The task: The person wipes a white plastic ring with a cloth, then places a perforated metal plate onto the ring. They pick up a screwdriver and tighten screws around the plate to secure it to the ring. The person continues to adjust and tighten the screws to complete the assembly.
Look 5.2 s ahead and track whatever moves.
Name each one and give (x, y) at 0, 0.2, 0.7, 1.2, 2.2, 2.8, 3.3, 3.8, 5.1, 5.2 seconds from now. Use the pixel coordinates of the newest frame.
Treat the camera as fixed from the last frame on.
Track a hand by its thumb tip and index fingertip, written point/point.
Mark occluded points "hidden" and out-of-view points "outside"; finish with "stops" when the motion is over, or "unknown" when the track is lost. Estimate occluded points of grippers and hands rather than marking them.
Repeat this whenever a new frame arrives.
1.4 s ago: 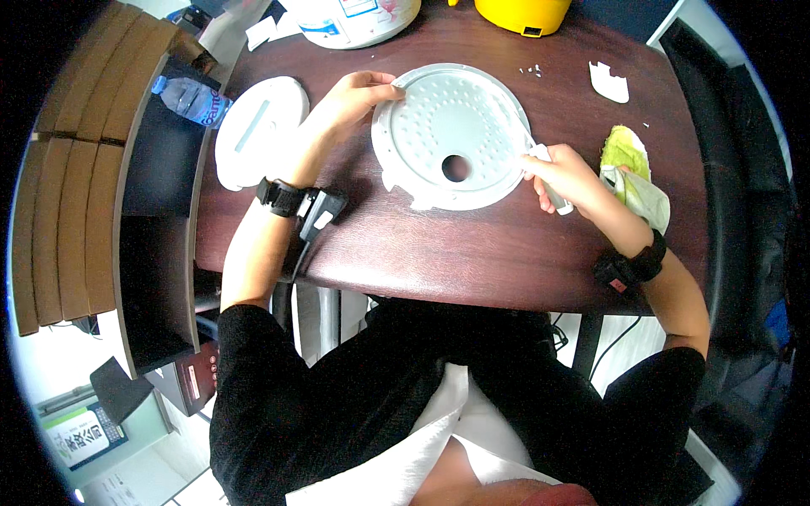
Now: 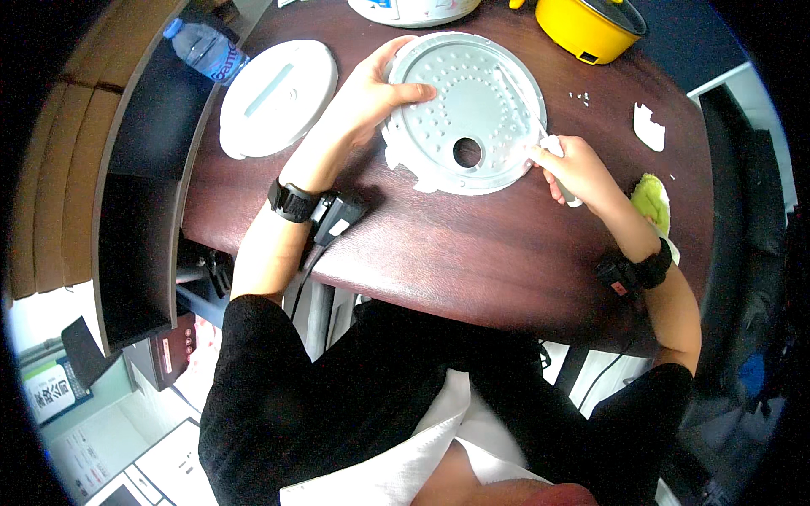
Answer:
perforated metal plate on white plastic ring: (464, 114) (465, 111) (507, 75) (521, 76) (523, 76) (519, 75) (518, 77) (519, 76) (526, 77) (527, 78)
screwdriver with gray and white handle: (549, 144) (557, 143) (571, 221) (568, 217) (554, 233) (575, 216) (571, 217) (573, 218) (563, 215) (563, 218)
left hand: (435, 94)/(426, 45) (438, 90)/(428, 40) (492, 46)/outside (534, 31)/(536, 5) (525, 47)/(540, 1) (518, 33)/outside (513, 44)/outside (509, 43)/outside (518, 48)/(528, 17) (517, 48)/(527, 16)
right hand: (527, 150)/(538, 168) (545, 163)/(561, 170) (574, 240)/(580, 221) (569, 235)/(576, 214) (565, 234)/(546, 250) (576, 232)/(585, 217) (571, 233)/(579, 220) (572, 234)/(580, 219) (566, 231)/(567, 231) (563, 233)/(562, 237)

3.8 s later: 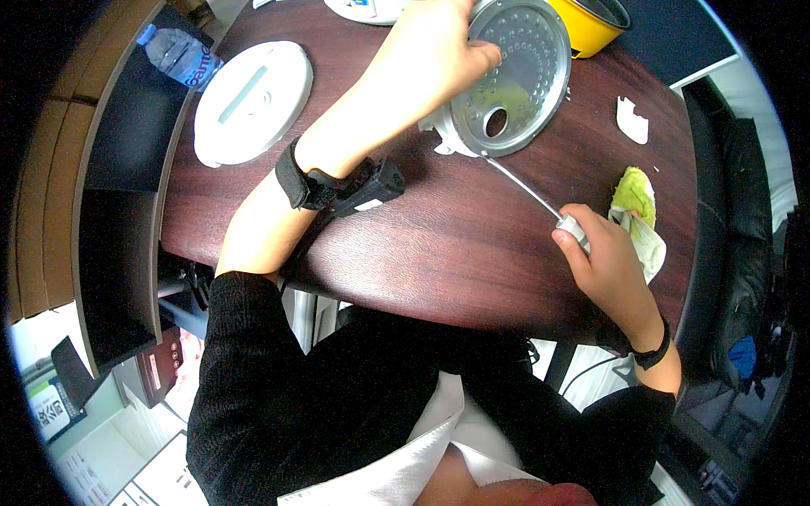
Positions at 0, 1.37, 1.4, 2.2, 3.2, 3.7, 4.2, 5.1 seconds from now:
perforated metal plate on white plastic ring: (502, 75) (510, 75) (512, 76) (504, 74) (521, 76) stops
screwdriver with gray and white handle: (558, 216) (549, 214) (548, 217) (558, 213) (541, 217) (521, 236) (543, 223) (542, 222)
left hand: (493, 41)/outside (503, 45)/(513, 13) (501, 46)/(512, 13) (511, 32)/(514, 2) (504, 46)/outside (512, 49)/outside (505, 48)/outside (504, 46)/outside
right hand: (558, 232)/(566, 217) (551, 230)/(553, 229) (549, 232)/(548, 236) (558, 230)/(567, 212) (546, 228)/(539, 236) (538, 232)/(502, 251) (541, 236)/(551, 227) (539, 236)/(551, 223)

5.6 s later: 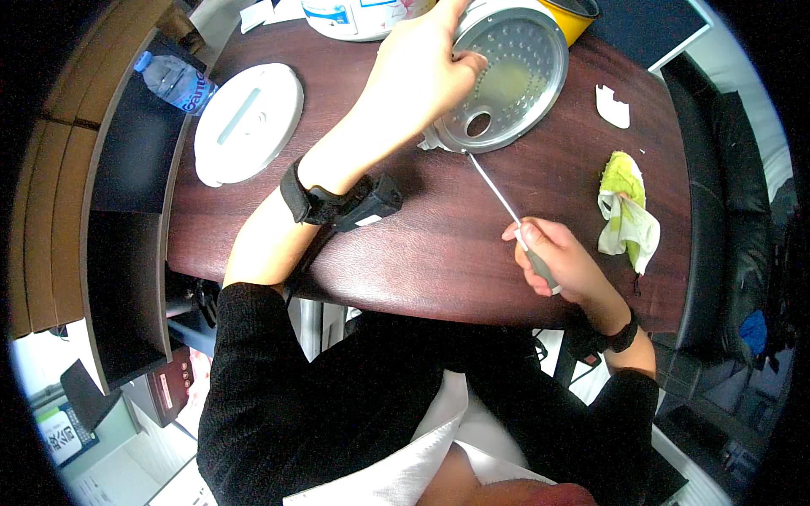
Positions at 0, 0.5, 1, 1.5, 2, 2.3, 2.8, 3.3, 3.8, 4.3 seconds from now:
screwdriver with gray and white handle: (516, 223) (532, 213) (517, 218) (524, 219) (524, 215) (512, 228) (538, 212) (547, 205) (539, 208) (527, 214)
right hand: (524, 224)/(508, 241) (529, 229)/(536, 219) (522, 223)/(508, 238) (522, 235)/(526, 229) (526, 222)/(520, 229) (520, 226)/(498, 245) (534, 225)/(548, 222) (543, 220)/(560, 201) (537, 221)/(547, 218) (529, 219)/(525, 239)

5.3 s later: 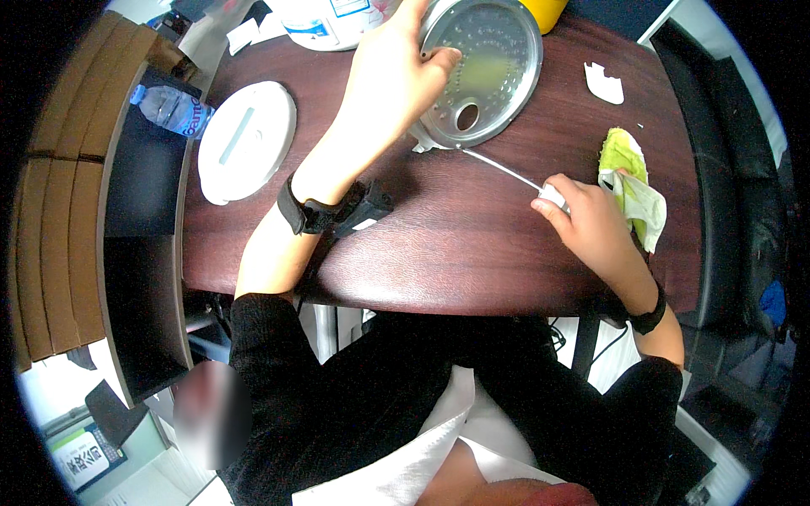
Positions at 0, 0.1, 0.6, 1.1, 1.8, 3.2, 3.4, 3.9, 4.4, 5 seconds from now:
perforated metal plate on white plastic ring: (477, 68) (480, 68) (482, 70) (474, 68) (464, 69) (470, 70) (472, 68) (468, 68) (486, 91) (494, 97)
screwdriver with gray and white handle: (538, 187) (538, 184) (519, 203) (528, 195) (538, 186) (514, 203) (510, 206) (547, 180) (598, 105) (595, 121)
left hand: (450, 46)/outside (453, 46)/outside (452, 46)/outside (449, 42)/outside (437, 42)/outside (441, 43)/outside (443, 41)/outside (449, 48)/outside (468, 58)/(456, 2) (438, 101)/(432, 59)
right hand: (536, 203)/(554, 198) (535, 198)/(555, 192) (522, 208)/(518, 228) (526, 206)/(545, 207) (537, 201)/(551, 192) (516, 207)/(523, 238) (513, 208)/(515, 244) (537, 195)/(563, 199) (580, 96)/(561, 102) (579, 112)/(566, 128)

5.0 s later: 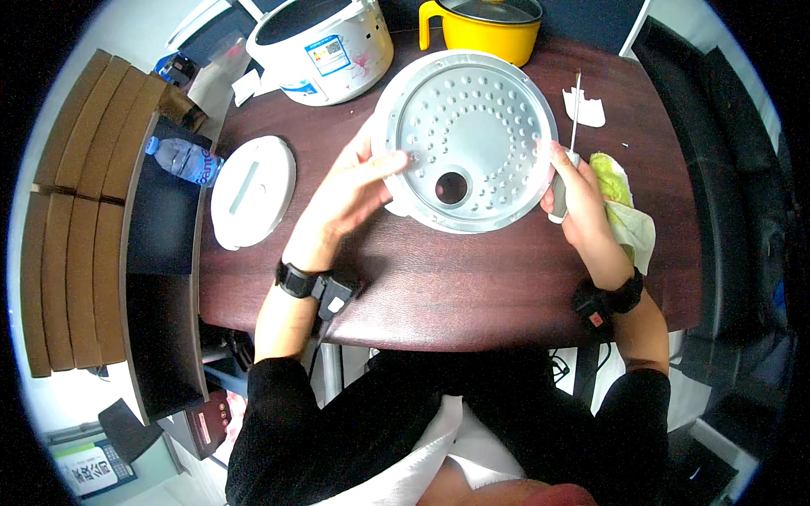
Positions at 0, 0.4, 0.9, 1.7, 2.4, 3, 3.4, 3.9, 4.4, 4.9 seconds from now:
perforated metal plate on white plastic ring: (466, 143) (468, 138) (439, 136) (405, 132) (402, 136) (402, 136) (396, 139) (400, 138) (378, 121) (355, 117)
screwdriver with gray and white handle: (571, 151) (572, 155) (570, 140) (497, 209) (496, 211) (491, 210) (492, 210) (489, 214) (473, 206) (451, 217)
left hand: (406, 158)/(406, 113) (421, 188)/(439, 152) (402, 165)/(421, 143) (384, 146)/(399, 151) (361, 133)/(399, 138) (360, 134)/(396, 132) (377, 141)/(394, 145) (379, 143)/(394, 154) (324, 131)/(368, 133) (314, 133)/(347, 137)
right hand: (554, 144)/(544, 161) (554, 147)/(541, 162) (556, 151)/(554, 142) (504, 225)/(499, 200) (503, 228)/(498, 201) (498, 226)/(493, 199) (498, 227)/(494, 201) (496, 231)/(493, 208) (481, 224)/(483, 202) (461, 236)/(461, 247)

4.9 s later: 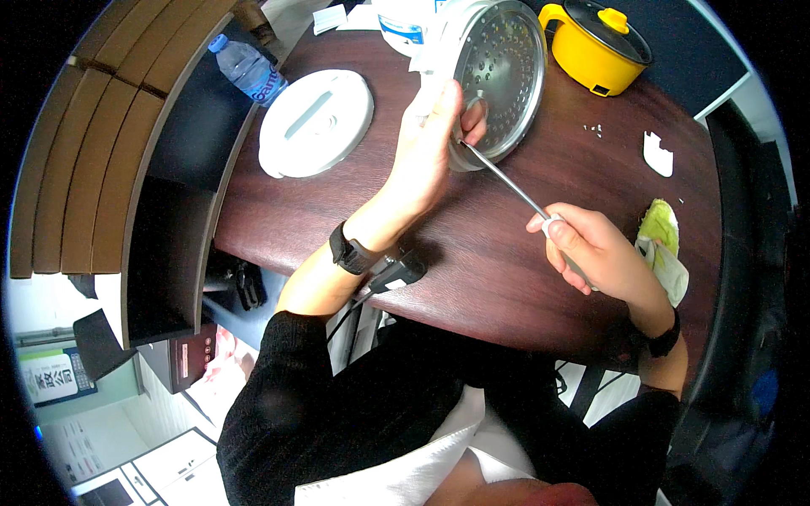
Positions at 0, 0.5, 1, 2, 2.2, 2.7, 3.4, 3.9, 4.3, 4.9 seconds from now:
perforated metal plate on white plastic ring: (494, 82) (493, 98) (502, 104) (473, 71) (462, 72) (466, 74) (476, 81) (464, 75) (460, 71) (467, 96)
screwdriver with gray and white handle: (540, 213) (550, 201) (545, 201) (531, 205) (558, 188) (552, 190) (548, 184) (532, 190) (537, 190) (547, 192)
left hand: (450, 80)/(472, 98) (465, 85)/(475, 111) (456, 84)/(479, 110) (402, 67)/(450, 91) (398, 64)/(446, 88) (418, 60)/(457, 84) (427, 61)/(470, 75) (422, 62)/(458, 77) (426, 62)/(455, 78) (440, 67)/(466, 97)
right hand: (547, 233)/(539, 243) (554, 221)/(564, 199) (547, 220)/(557, 202) (544, 212)/(527, 218) (565, 208)/(561, 194) (553, 217)/(564, 189) (547, 206)/(556, 178) (528, 212)/(536, 191) (533, 216)/(541, 196) (546, 206)/(565, 204)

